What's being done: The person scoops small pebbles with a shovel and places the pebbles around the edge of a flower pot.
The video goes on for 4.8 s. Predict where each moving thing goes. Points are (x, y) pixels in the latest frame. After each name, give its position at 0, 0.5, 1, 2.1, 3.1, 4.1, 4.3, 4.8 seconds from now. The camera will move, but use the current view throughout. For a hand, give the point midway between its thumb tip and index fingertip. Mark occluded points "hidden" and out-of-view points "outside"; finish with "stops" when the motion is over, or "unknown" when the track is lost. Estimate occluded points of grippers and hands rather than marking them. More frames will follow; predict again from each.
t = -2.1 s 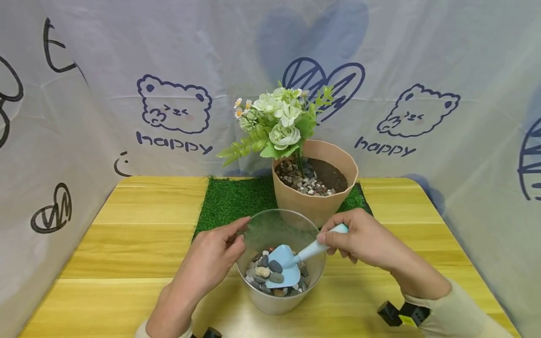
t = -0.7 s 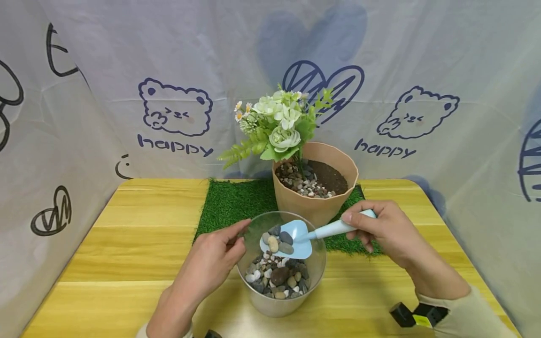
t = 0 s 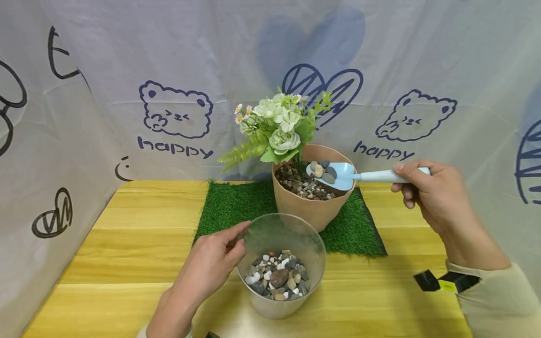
light blue toy shovel: (358, 177) (352, 161) (347, 160) (348, 174) (296, 247) (293, 255) stops
scoop of gray and tan pebbles: (321, 171) (326, 159) hidden hidden hidden hidden hidden hidden
right hand: (383, 172) (368, 156) (359, 155) (366, 166) (305, 239) (299, 245) (299, 245) (300, 241)

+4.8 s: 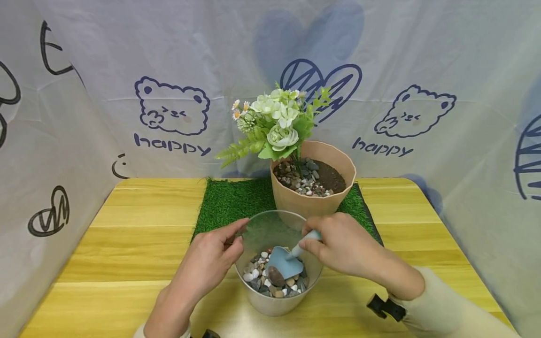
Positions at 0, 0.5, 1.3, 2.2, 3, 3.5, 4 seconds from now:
light blue toy shovel: (292, 255) (282, 260) (287, 259) (339, 196) (353, 169) (353, 167) (351, 181)
large brown pebble: (276, 276) (257, 287) (253, 277) (298, 195) (315, 180) stops
right hand: (299, 238) (297, 241) (307, 233) (367, 182) (372, 158) (372, 158) (377, 173)

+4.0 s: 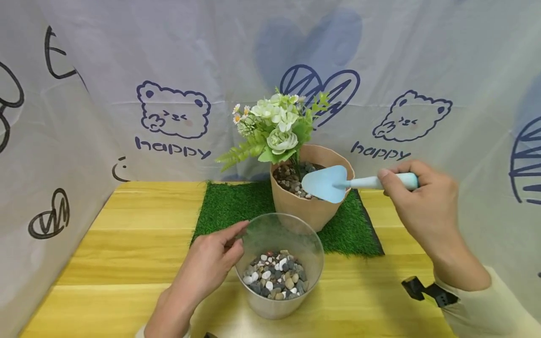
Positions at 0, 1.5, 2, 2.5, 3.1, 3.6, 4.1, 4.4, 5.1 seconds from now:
light blue toy shovel: (349, 184) (280, 246) (274, 255) (272, 258) (274, 261) (277, 267) (282, 269) (282, 269) (275, 262)
right hand: (374, 176) (288, 241) (282, 246) (281, 247) (284, 248) (285, 253) (293, 251) (296, 250) (283, 251)

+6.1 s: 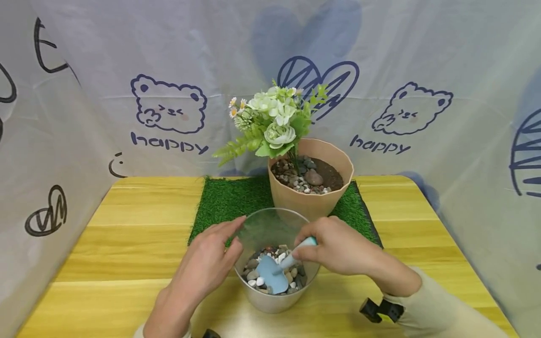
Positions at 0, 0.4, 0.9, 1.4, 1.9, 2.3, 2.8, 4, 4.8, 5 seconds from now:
light blue toy shovel: (281, 268) (284, 269) (282, 269) (285, 260) (288, 260) (289, 259) (298, 252) (359, 164) (355, 152) (355, 151)
scoop of dark gray pebbles: hidden hidden (260, 284) (253, 274) (253, 271) (253, 270) (261, 260) (325, 155) stops
right hand: (292, 250) (297, 250) (296, 251) (307, 239) (315, 238) (315, 237) (325, 232) (384, 159) (370, 147) (367, 146)

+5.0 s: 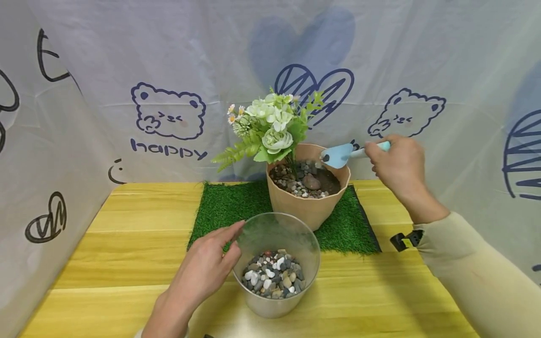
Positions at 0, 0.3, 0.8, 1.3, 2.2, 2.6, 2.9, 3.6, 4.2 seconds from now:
light blue toy shovel: (351, 155) (351, 153) (350, 156) (333, 181) (288, 247) (288, 256) (287, 261) (281, 256) (282, 263)
right hand: (363, 150) (362, 149) (362, 150) (353, 167) (297, 243) (295, 249) (291, 246) (292, 236) (288, 245)

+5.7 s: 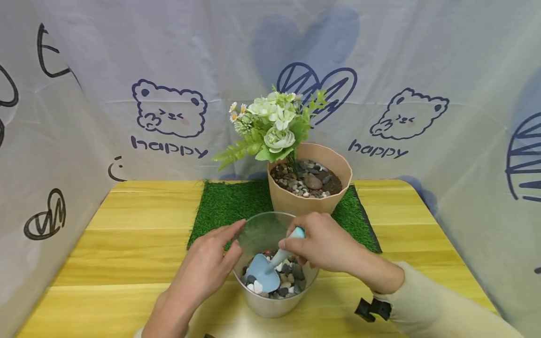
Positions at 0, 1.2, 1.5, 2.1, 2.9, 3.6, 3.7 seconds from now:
light blue toy shovel: (272, 265) (287, 265) (288, 264) (301, 244) (354, 169) (360, 160) (360, 159)
scoop of white and gray pebbles: (254, 284) (258, 285) (259, 285) (266, 260) (319, 167) (326, 168) (321, 171)
right hand: (283, 243) (307, 236) (311, 237) (326, 219) (378, 159) (377, 151) (377, 150)

